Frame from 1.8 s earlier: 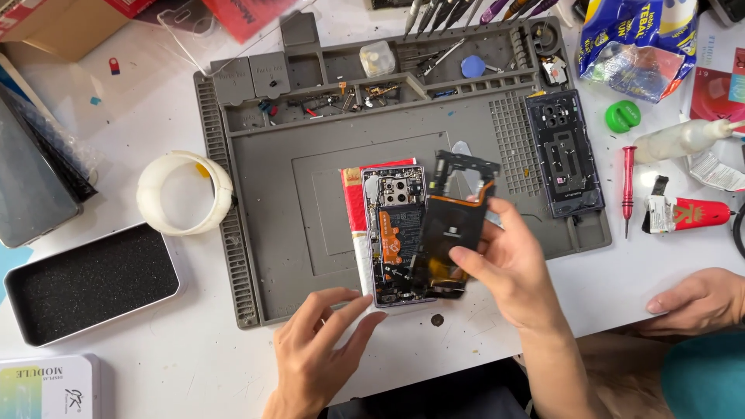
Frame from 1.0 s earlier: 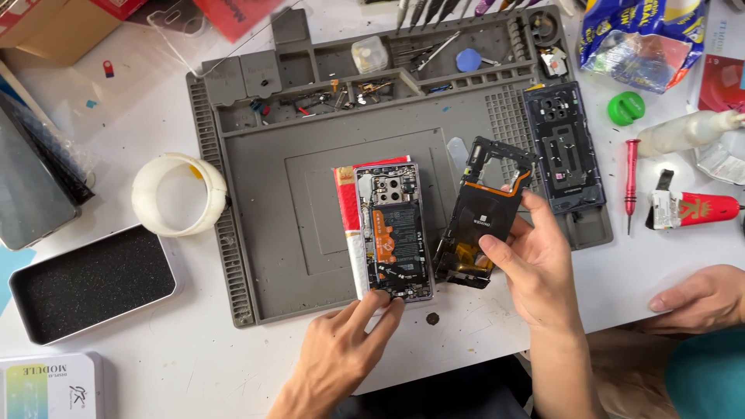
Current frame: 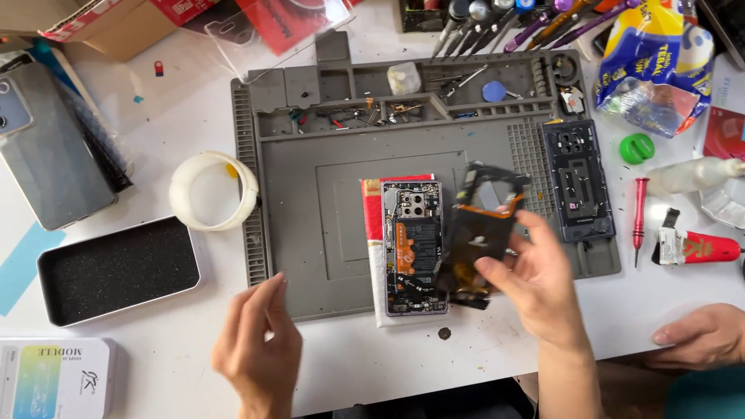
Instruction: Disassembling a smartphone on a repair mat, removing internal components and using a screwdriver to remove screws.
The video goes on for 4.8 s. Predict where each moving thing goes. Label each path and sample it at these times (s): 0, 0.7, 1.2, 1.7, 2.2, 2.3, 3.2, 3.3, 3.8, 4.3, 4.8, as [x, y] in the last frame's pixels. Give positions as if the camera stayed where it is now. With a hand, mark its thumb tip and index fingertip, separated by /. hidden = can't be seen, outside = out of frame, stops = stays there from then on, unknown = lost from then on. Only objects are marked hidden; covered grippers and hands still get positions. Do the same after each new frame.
black phone midframe cover with charging coil and orange flex cable: [481, 234] [468, 243] [422, 241] [411, 246] [418, 242] stops
left hand: [272, 282]/[281, 276] [372, 287]/[373, 282] [393, 277]/[394, 269] [391, 274]/[388, 266] [389, 266]/[380, 252] [389, 262]/[378, 245] [391, 242]/[392, 222] [391, 242]/[391, 222] [404, 236]/[379, 238] [404, 236]/[397, 188] [408, 222]/[400, 181]
right hand: [485, 264]/[510, 218] [472, 266]/[500, 210] [429, 263]/[453, 205] [420, 269]/[438, 213] [428, 267]/[447, 212] [428, 266]/[447, 212] [421, 262]/[437, 212] [422, 260]/[437, 210] [430, 254]/[444, 204] [437, 199]/[423, 177] [446, 191]/[424, 178]

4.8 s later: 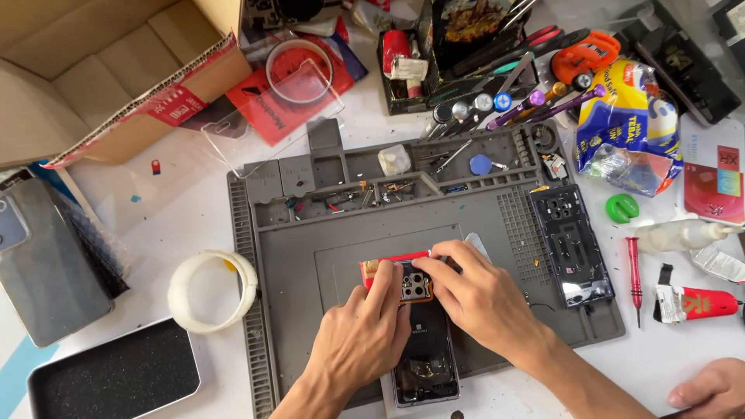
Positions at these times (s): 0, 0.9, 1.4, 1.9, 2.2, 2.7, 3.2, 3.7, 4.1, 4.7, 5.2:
left hand: [407, 306]/[396, 265] [386, 292]/[387, 268] [386, 292]/[389, 272] [384, 291]/[389, 274] [383, 288]/[390, 273] [382, 289]/[391, 274] [384, 291]/[392, 273] [377, 279]/[375, 261] [379, 278]/[377, 263] [380, 319]/[383, 307] [397, 336]/[381, 304]
right hand: [442, 272]/[420, 263] [419, 263]/[415, 255] [425, 254]/[414, 250] [413, 262]/[413, 256] [420, 261]/[415, 254] [416, 271]/[418, 257] [421, 261]/[415, 254] [422, 265]/[418, 248] [423, 267]/[419, 249] [425, 267]/[423, 248] [423, 267]/[420, 256]

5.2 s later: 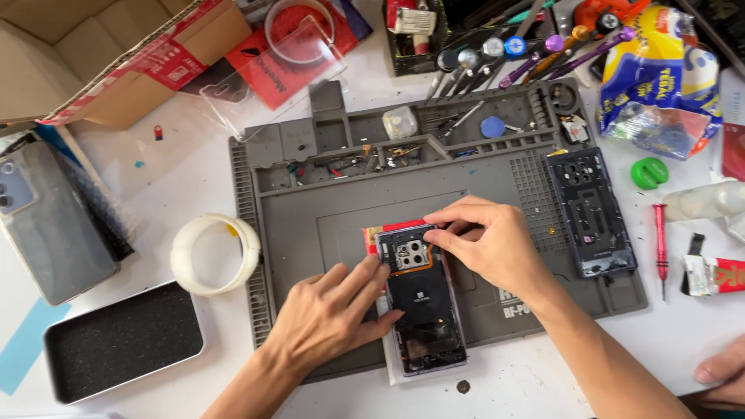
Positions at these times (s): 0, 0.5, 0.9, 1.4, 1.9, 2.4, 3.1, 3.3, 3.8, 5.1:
left hand: [399, 306]/[383, 273] [401, 305]/[381, 269] [402, 302]/[382, 266] [402, 302]/[383, 267] [400, 299]/[384, 265] [401, 300]/[382, 267] [394, 321]/[382, 295] [380, 307]/[381, 298] [391, 321]/[384, 300] [393, 320]/[385, 301]
right hand: [428, 236]/[425, 225] [430, 237]/[428, 223] [430, 236]/[427, 222] [430, 236]/[427, 221] [430, 236]/[426, 219] [431, 235]/[428, 213] [383, 271]/[379, 264] [378, 275]/[375, 263] [378, 288]/[374, 262] [385, 277]/[378, 264]

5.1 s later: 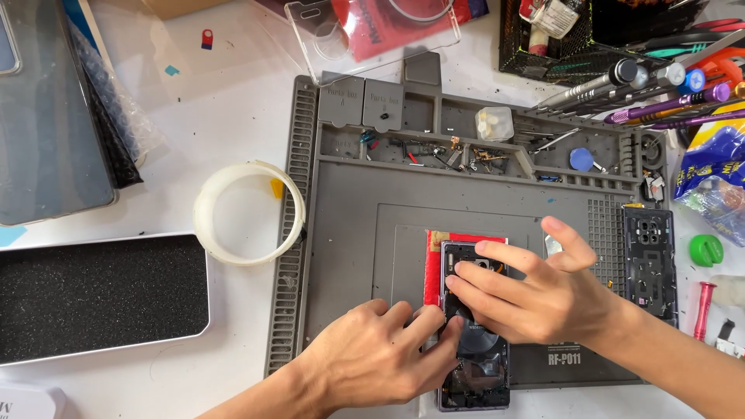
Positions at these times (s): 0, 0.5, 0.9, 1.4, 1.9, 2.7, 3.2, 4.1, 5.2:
left hand: [454, 348]/[450, 325] [453, 348]/[448, 325] [459, 319]/[447, 294] [456, 316]/[450, 285] [415, 289]/[417, 265] [446, 323]/[429, 287] [424, 298]/[453, 277] [426, 282]/[452, 283] [456, 279]/[446, 297]
right hand: [469, 300]/[456, 281] [477, 292]/[454, 282] [506, 345]/[499, 318] [488, 331]/[471, 317] [467, 289]/[448, 281] unknown

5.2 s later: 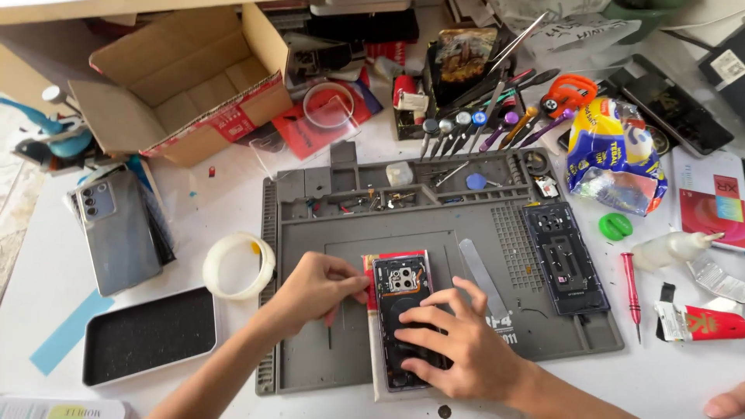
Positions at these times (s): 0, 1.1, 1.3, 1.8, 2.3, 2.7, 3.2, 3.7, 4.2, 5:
left hand: [369, 278]/[369, 294] [378, 272]/[370, 291] [381, 272]/[366, 287] [377, 280]/[378, 262] [375, 282]/[375, 269] [376, 281]/[375, 269] [407, 359]/[393, 340] [406, 401]/[400, 376] [386, 405]/[402, 384] [409, 396]/[408, 381]
right hand: [402, 363]/[399, 339] [401, 359]/[399, 336] [402, 359]/[399, 335] [402, 356]/[403, 336] [421, 317]/[420, 294] [418, 325]/[418, 297] [430, 338]/[430, 330] [434, 389]/[432, 374] [425, 383]/[430, 377] [445, 374]/[430, 374]

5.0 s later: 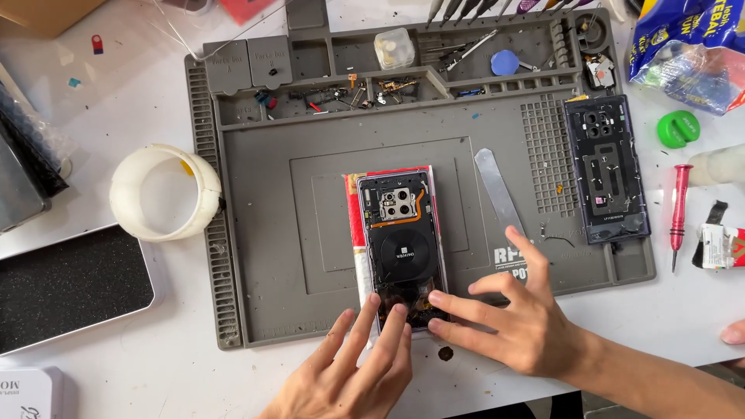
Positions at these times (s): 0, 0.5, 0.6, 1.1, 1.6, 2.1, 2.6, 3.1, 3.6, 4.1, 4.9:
red precision screwdriver: [679, 214] [679, 214] [679, 214] [679, 214] [679, 214] [679, 214] [675, 206] [660, 294] [519, 347] [499, 373] [515, 353]
left hand: [406, 349]/[405, 331] [399, 366]/[418, 328] [398, 366]/[418, 326] [393, 369]/[418, 326] [397, 345]/[398, 341] [385, 346]/[397, 337] [391, 344]/[422, 326] [392, 338]/[399, 330] [395, 326]/[392, 302] [411, 323]/[374, 259] [409, 323]/[371, 261]
right hand: [450, 321]/[431, 321] [443, 331]/[446, 317] [443, 330]/[442, 317] [437, 326]/[440, 319] [428, 317]/[438, 313] [429, 315]/[433, 315] [680, 217]/[698, 202] [649, 297]/[632, 297] [491, 343]/[495, 338] [462, 359]/[477, 354] [484, 346]/[477, 345]

